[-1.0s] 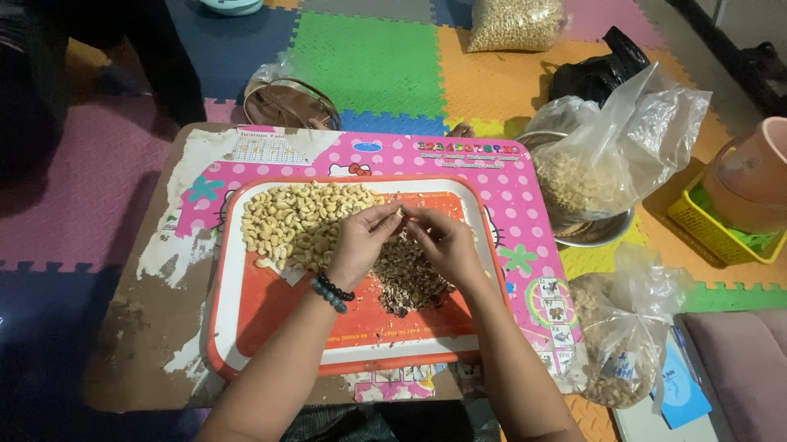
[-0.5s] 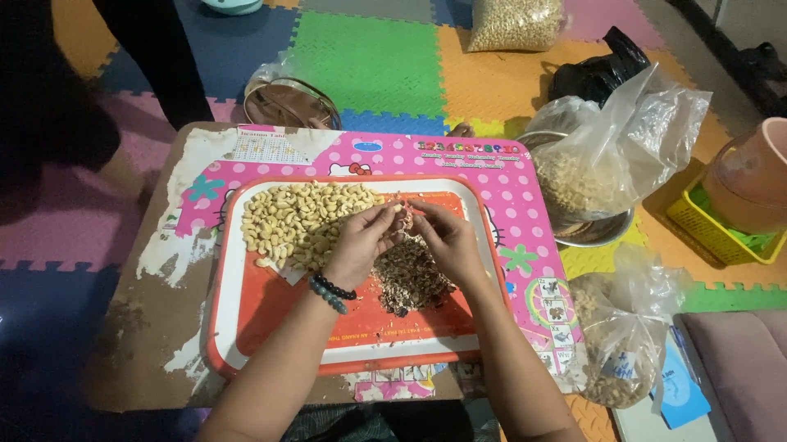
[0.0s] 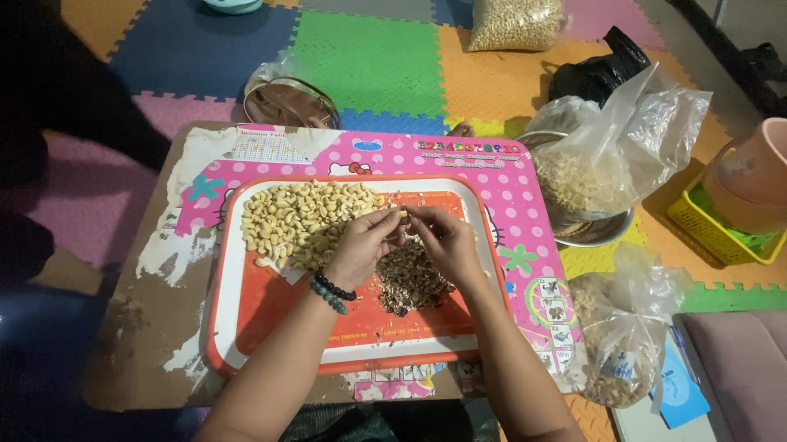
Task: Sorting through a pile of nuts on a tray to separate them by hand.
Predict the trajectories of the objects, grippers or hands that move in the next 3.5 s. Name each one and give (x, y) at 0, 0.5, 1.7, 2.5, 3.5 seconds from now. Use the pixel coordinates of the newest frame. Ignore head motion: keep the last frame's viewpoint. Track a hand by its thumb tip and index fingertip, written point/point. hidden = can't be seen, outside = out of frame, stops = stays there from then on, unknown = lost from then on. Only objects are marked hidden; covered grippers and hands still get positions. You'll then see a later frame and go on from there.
left hand: (397, 210)/(403, 213) (398, 210)/(403, 209) (402, 218)/(400, 210) (394, 212)/(402, 207) (381, 218)/(380, 201)

